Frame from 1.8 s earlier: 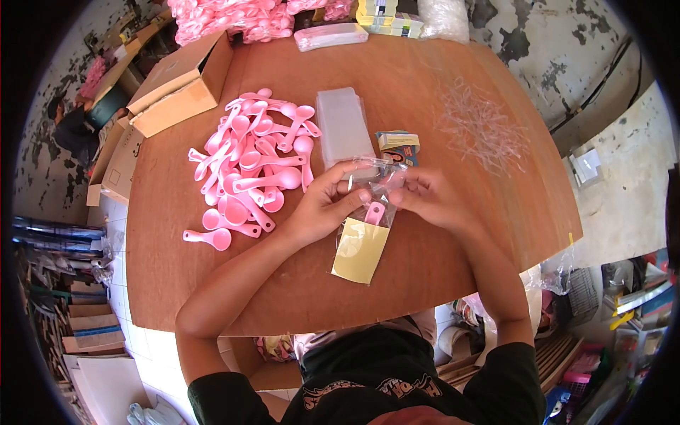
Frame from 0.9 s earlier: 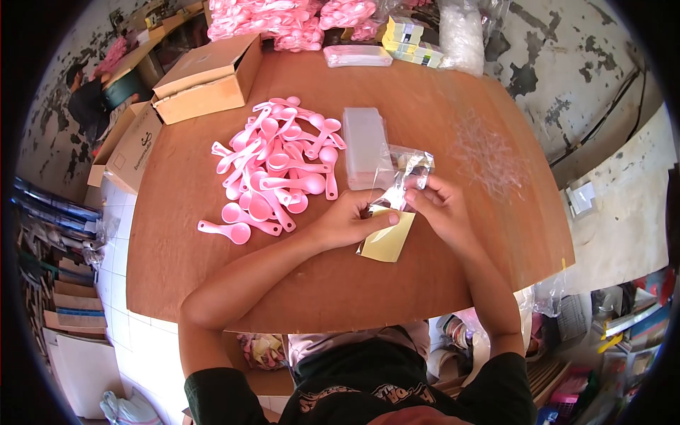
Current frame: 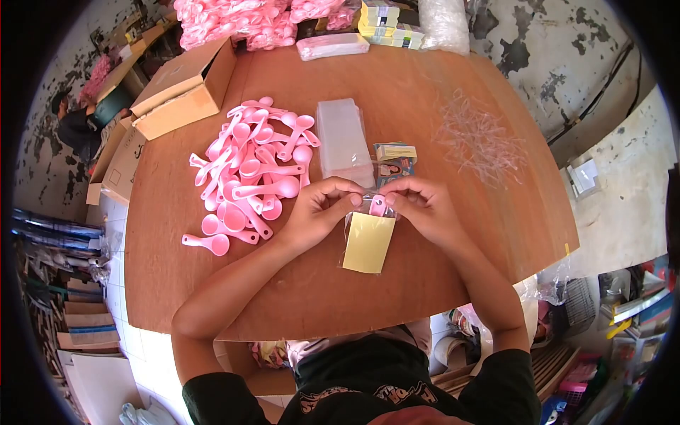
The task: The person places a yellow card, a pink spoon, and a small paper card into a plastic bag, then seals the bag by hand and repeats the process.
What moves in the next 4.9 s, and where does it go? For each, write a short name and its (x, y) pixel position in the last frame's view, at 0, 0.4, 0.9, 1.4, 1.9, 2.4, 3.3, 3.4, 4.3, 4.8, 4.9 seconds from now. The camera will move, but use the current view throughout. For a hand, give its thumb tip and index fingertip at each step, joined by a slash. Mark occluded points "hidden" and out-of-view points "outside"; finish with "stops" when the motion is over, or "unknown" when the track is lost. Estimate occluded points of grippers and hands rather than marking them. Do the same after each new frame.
clear bag packed with yellow card and pink spoon: (370, 231) (369, 227) (368, 229) (367, 231) (366, 232) (366, 233) (361, 229) (361, 226) (136, 335) hidden hidden
left hand: (357, 200)/(361, 196) (353, 196)/(358, 192) (346, 199)/(358, 193) (343, 199)/(359, 194) (343, 197)/(358, 194) (343, 200)/(360, 196) (352, 196)/(355, 178) (353, 197)/(351, 170) (340, 180)/(359, 186) (315, 181)/(330, 165) (316, 172)/(337, 181)
right hand: (387, 199)/(382, 194) (391, 194)/(383, 187) (393, 198)/(383, 197) (394, 206)/(381, 206) (391, 210)/(379, 210) (393, 209)/(380, 214) (382, 218)/(380, 213) (380, 216)/(381, 211) (136, 320)/(126, 288) (243, 192)/(241, 180) (336, 145)/(337, 136)

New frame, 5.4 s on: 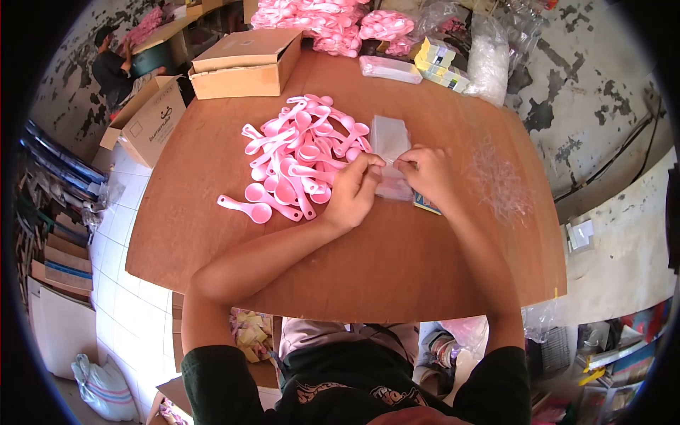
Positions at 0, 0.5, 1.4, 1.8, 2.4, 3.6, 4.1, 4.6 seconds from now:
clear plastic bag: (391, 157) (391, 174) (388, 186) (384, 191) (389, 185) (396, 207) stops
yellow card with blue printed face: (426, 202) (426, 202) (426, 202) (430, 192) (433, 195) (428, 197) (427, 197) (403, 214)
left hand: (377, 169)/(383, 167) (387, 186)/(391, 182) (364, 196)/(381, 154) (394, 181)/(391, 177) (390, 176)/(392, 158) (405, 204)/(411, 165) (404, 204)/(411, 165) (406, 210)/(418, 175)
right hand: (401, 164)/(400, 164) (409, 182)/(408, 173) (442, 175)/(443, 172) (431, 203)/(434, 183) (453, 204)/(453, 199) (456, 194)/(453, 189) (454, 195)/(451, 190) (434, 210)/(433, 201)

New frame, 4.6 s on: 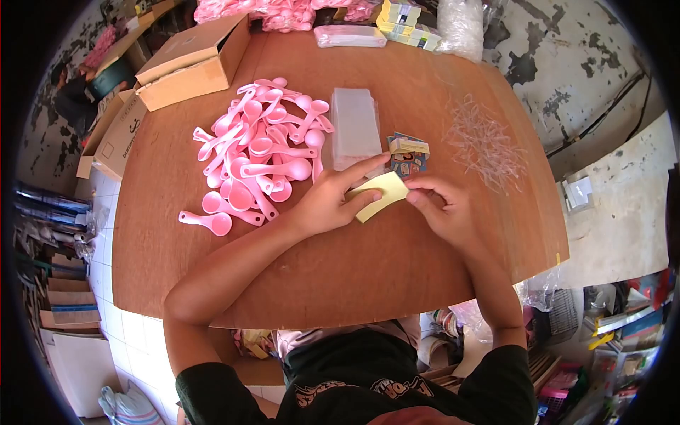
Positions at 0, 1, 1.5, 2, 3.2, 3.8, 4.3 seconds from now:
clear plastic bag: (370, 195) (387, 201) (394, 210) (394, 216) (395, 223) (398, 237) (396, 271)
yellow card with blue printed face: (379, 195) (385, 197) (384, 209) hidden (352, 191) (338, 192) (361, 222)
left hand: (377, 196)/(386, 154) (381, 206)/(388, 188) (380, 214)/(391, 203) (378, 218)/(395, 212) (383, 236)/(402, 237) (365, 212)/(380, 207) (380, 252)/(389, 258)
right hand: (412, 193)/(409, 182) (410, 202)/(407, 194) (408, 211)/(405, 206) (406, 217)/(399, 212) (391, 232)/(389, 224) (408, 179)/(409, 161) (283, 180)/(274, 169)

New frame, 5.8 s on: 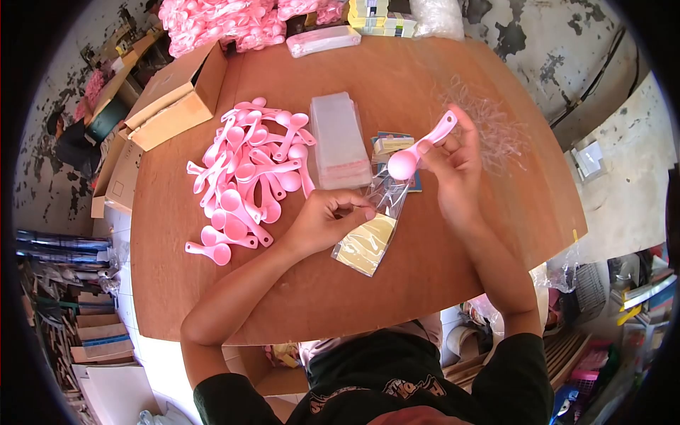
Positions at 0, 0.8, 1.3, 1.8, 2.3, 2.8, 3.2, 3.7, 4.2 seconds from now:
clear plastic bag: (374, 221) (367, 223) (359, 231) (349, 231) (350, 232) (400, 134) (361, 173) (424, 150) (386, 150)
yellow card with blue printed face: (364, 243) (358, 242) (351, 251) (340, 250) (341, 251) (371, 160) (340, 180) (399, 179) (384, 163)
pink plastic spoon: (422, 147) (395, 174) (381, 189) (368, 203) (369, 206) (426, 123) (363, 178) (426, 138) (379, 146)
left hand: (370, 213)/(372, 214) (371, 207)/(371, 205) (368, 206)/(374, 199) (359, 198)/(364, 192) (357, 199)/(365, 188) (335, 180)/(359, 180) (325, 175)/(341, 166) (318, 174)/(343, 174) (324, 178)/(347, 176)
right hand: (423, 145)/(447, 108) (404, 161)/(413, 128) (392, 169)/(388, 157) (384, 172)/(377, 164) (386, 174)/(378, 168) (472, 96)/(474, 70) (403, 140)/(394, 124) (524, 81)/(518, 57) (422, 112)/(415, 98)

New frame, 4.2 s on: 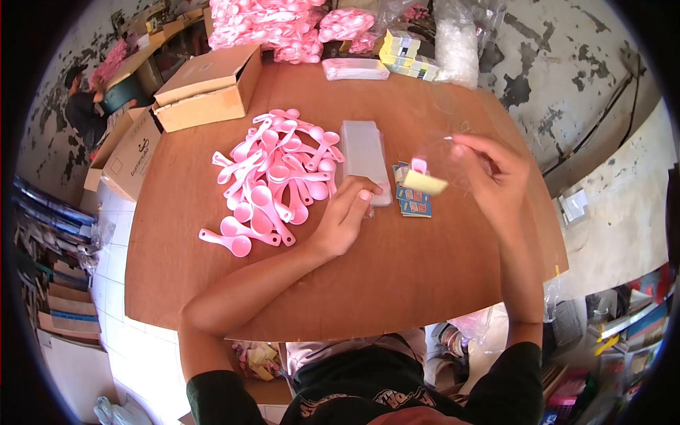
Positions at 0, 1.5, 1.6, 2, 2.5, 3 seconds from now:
clear plastic bag: (428, 173) (385, 267) stops
yellow card with blue printed face: (425, 183) (378, 281) stops
left hand: (366, 189)/(380, 192) (389, 231)/(400, 219) (389, 233)/(399, 221) (389, 237)/(397, 230) (392, 238)/(402, 228) (393, 237)/(403, 228)
right hand: (459, 149)/(456, 138) (404, 219)/(407, 215) (405, 219)/(407, 217) (409, 224)/(415, 224) (414, 222)/(421, 223) (417, 221)/(426, 222)

